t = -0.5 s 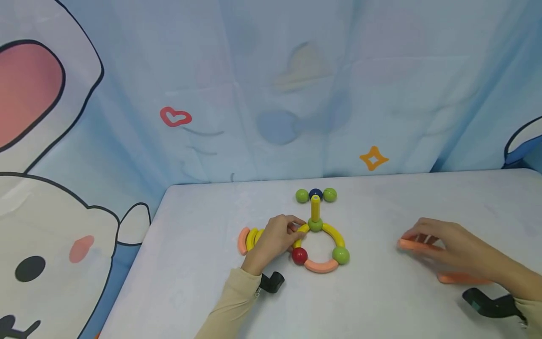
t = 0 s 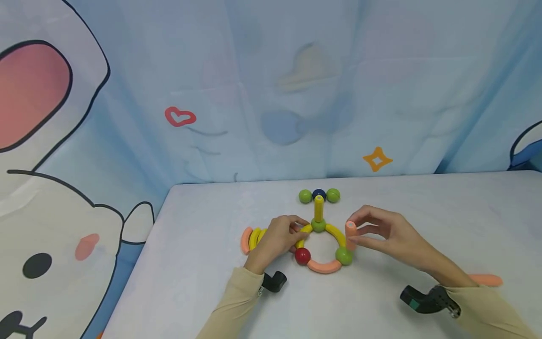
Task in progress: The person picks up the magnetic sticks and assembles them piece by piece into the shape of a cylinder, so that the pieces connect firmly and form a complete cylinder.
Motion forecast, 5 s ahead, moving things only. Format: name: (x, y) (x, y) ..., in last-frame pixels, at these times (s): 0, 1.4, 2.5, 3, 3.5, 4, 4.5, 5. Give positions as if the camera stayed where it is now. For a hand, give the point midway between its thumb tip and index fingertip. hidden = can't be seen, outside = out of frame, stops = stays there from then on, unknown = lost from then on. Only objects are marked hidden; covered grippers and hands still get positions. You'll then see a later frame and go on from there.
pink straight magnetic stick: (481, 280) (481, 280) (465, 279) (409, 223) (313, 212) (294, 239) (298, 240) (299, 242)
right hand: (362, 231) (359, 237) (463, 274) (409, 225) (323, 218) (305, 237) (310, 239) (309, 234)

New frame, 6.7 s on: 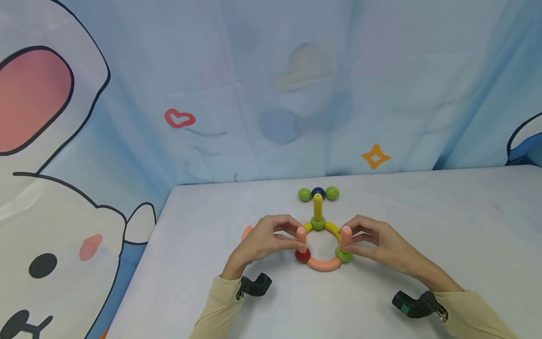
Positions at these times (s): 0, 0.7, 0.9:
left hand: (318, 238) (308, 224) (314, 222)
right hand: (355, 240) (366, 228) (359, 202)

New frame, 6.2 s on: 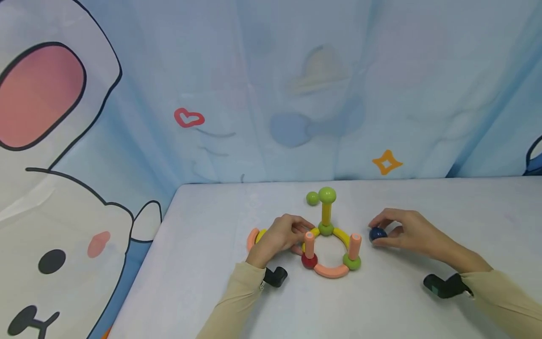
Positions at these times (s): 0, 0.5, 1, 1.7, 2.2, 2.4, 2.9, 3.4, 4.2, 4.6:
dark blue magnetic ball: (378, 234) (378, 235) (369, 211) (358, 230) stops
right hand: (383, 235) (386, 235) (377, 216) (366, 238) (364, 238) (363, 238) (367, 249) (363, 257) (366, 258) (368, 238)

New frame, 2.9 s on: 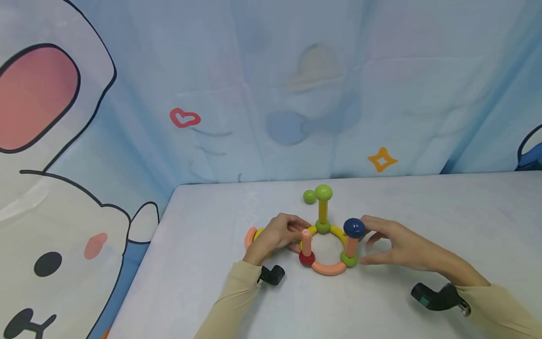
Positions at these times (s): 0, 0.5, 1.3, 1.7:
right hand: (364, 245) (360, 254) (363, 254) (365, 234)

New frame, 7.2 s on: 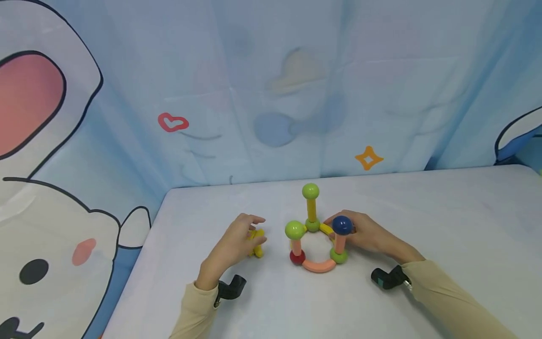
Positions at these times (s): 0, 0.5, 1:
yellow curved magnetic stick: (258, 242) (267, 243) (270, 245)
left hand: (281, 227) (288, 240) (287, 243)

